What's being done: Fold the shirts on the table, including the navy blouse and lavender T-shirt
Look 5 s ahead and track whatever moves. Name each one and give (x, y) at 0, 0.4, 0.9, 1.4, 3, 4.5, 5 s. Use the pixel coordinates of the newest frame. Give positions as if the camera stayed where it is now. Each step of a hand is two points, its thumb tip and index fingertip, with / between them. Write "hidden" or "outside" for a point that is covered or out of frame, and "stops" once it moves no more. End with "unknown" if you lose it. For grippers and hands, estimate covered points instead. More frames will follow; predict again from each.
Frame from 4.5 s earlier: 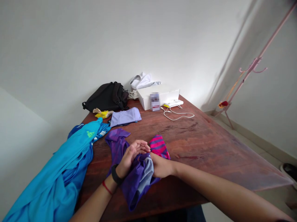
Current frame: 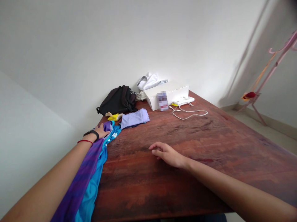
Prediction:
purple striped jersey: (84, 176) (76, 172) stops
lavender T-shirt: (135, 118) (135, 118) (129, 120) (127, 122) (126, 124) (146, 143) (145, 146)
left hand: (114, 131)/(104, 122) (139, 128)/(134, 119) (132, 125)/(134, 123) (132, 127)/(133, 123) (132, 124)/(134, 120) (153, 128)/(157, 127) unknown
right hand: (151, 152)/(150, 150) (156, 139)/(153, 142) (155, 142)/(154, 144) (170, 125)/(164, 123) (164, 130)/(162, 128) (166, 131)/(160, 132) unknown

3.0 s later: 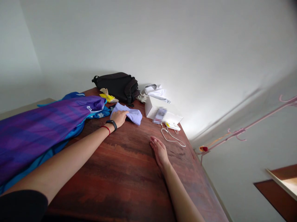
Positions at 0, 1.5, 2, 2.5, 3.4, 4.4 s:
lavender T-shirt: (128, 114) (152, 144) (150, 147) (147, 150) (142, 132) hidden
left hand: (126, 116)/(130, 114) (155, 134)/(157, 135) unknown
right hand: (154, 140)/(152, 137) (162, 142)/(153, 139) unknown

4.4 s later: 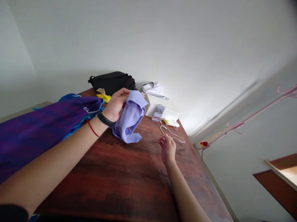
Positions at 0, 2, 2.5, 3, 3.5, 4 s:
lavender T-shirt: hidden (117, 115) (120, 124) (124, 136) (114, 130) (128, 132)
right hand: (166, 135)/(164, 140) (173, 134)/(173, 139) (173, 134)/(172, 139) (172, 133)/(168, 134) (173, 134)/(169, 135) (168, 134)/(166, 137)

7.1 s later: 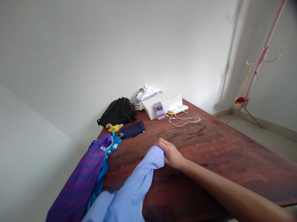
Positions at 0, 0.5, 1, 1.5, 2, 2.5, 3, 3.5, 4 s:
lavender T-shirt: (132, 188) (121, 181) (130, 169) (91, 149) (67, 193) (75, 172) (69, 180) stops
navy blouse: (133, 130) (133, 130) (133, 130) (133, 130) (133, 130) (133, 130) (133, 130) (133, 129) (145, 133)
right hand: (161, 154)/(154, 150) (161, 156)/(153, 154) (152, 164)/(147, 154) (155, 155)/(150, 156) (155, 157)/(151, 158) (154, 158)/(151, 160) (155, 159)/(151, 160) (154, 160)/(151, 162) (151, 154)/(152, 140)

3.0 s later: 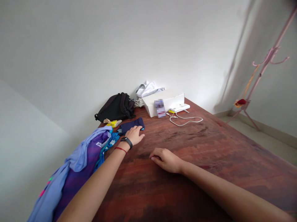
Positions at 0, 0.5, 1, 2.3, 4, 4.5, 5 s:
navy blouse: (131, 125) (131, 126) (139, 134) (143, 158) (108, 181) outside hidden
left hand: (143, 135)/(141, 128) (135, 126)/(136, 126) (139, 121)/(142, 123) unknown
right hand: (154, 159)/(150, 160) (153, 160)/(150, 162) (151, 154)/(152, 139) (158, 147)/(156, 140) (178, 135)/(177, 141) outside/(281, 175) (280, 191)/(259, 165)

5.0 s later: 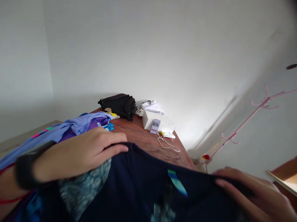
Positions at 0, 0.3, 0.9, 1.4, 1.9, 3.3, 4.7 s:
navy blouse: (144, 191) (142, 172) (138, 170) (138, 176) stops
left hand: (128, 143)/(125, 146) (134, 129)/(129, 132) (130, 131)/(127, 132) (138, 152)/(139, 143) (125, 145)/(123, 137) (125, 138)/(124, 139) unknown
right hand: (208, 177)/(205, 168) (165, 138)/(164, 137) (154, 139)/(154, 138) (145, 151)/(147, 144) (147, 150)/(149, 144) (148, 151)/(149, 145) (159, 147)/(160, 144)

